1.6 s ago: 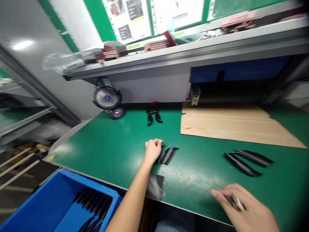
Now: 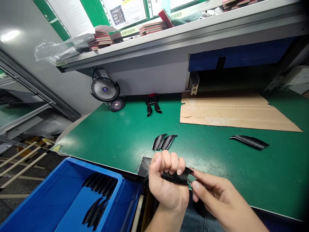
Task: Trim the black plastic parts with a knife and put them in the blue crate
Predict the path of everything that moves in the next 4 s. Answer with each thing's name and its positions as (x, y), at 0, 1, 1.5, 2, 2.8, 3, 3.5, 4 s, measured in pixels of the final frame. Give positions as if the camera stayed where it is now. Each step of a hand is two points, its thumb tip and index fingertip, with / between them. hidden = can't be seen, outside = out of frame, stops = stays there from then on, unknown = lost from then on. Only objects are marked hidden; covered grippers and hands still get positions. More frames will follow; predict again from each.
utility knife: (197, 186) (215, 184) (228, 182) (279, 155) (194, 179) (196, 177) (192, 182) (196, 181)
curved black plastic part: (176, 177) (182, 177) (182, 167) (234, 152) stops
curved black plastic part: (251, 142) (251, 142) (251, 142) (251, 142) (168, 161) (168, 158) (174, 172) (177, 175)
left hand: (158, 157)/(161, 176) (166, 156)/(168, 174) (168, 147)/(171, 164) (207, 156)/(198, 145) (154, 147)/(157, 155) (159, 145)/(154, 146) (168, 172)/(159, 172) (173, 175)/(164, 175)
right hand: (192, 182)/(182, 172) (194, 178)/(195, 169) (209, 176)/(205, 172) (256, 146)/(262, 150) (194, 184)/(187, 169) (197, 178)/(194, 159) (191, 183)/(182, 168) (193, 183)/(183, 178)

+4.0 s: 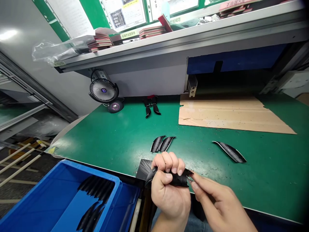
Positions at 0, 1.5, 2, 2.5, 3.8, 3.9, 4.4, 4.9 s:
curved black plastic part: (157, 144) (157, 144) (157, 140) (166, 204) (149, 172) (152, 180) (141, 174) (141, 171)
curved black plastic part: (176, 178) hidden (218, 154) stops
left hand: (172, 177)/(163, 178) (179, 158)/(179, 156) (166, 151)/(166, 151) (160, 194)/(167, 195) (123, 156)/(124, 157) stops

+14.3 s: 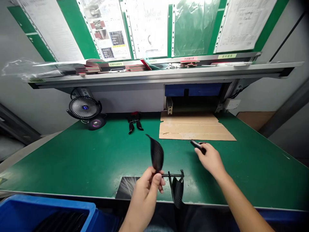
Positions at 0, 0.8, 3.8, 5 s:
utility knife: (226, 176) (226, 176) hidden (165, 196)
curved black plastic part: (156, 153) (160, 153) (154, 179) (149, 182)
curved black plastic part: (178, 191) (184, 196) (172, 167) (172, 167)
curved black plastic part: (198, 146) (196, 154) stops
left hand: (161, 175)/(164, 176) (165, 172)/(166, 176) (144, 158)/(148, 164) (138, 162)/(144, 170)
right hand: (195, 147)/(195, 147) (182, 198)/(174, 191) unknown

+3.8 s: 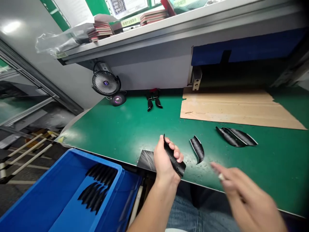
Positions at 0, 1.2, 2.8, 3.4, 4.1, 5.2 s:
curved black plastic part: (174, 159) (170, 161) (167, 136) stops
curved black plastic part: (197, 149) (197, 149) (176, 158) (167, 159) (168, 160) (157, 132)
left hand: (163, 135)/(168, 142) (156, 138)/(163, 147) (169, 136)/(178, 144) (154, 136)/(164, 146) (154, 139)/(166, 149) (160, 122)/(159, 124)

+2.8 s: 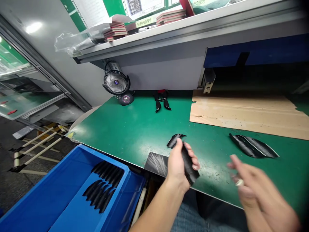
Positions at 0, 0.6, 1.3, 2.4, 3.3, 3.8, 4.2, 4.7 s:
utility knife: hidden (202, 191) (204, 189) hidden (256, 198) (231, 203) (213, 192) (214, 194)
curved black plastic part: (189, 164) (182, 165) (183, 166) (166, 135) (173, 140) stops
curved black plastic part: (245, 146) (245, 146) (245, 146) (245, 146) (208, 166) (189, 168) (191, 174) (193, 181)
left hand: (182, 140)/(192, 149) (169, 139)/(179, 151) (169, 142)/(182, 154) (170, 124)/(169, 126) (202, 145)/(204, 150) (172, 146)/(176, 162) (175, 151)/(179, 169) (179, 158)/(184, 178)

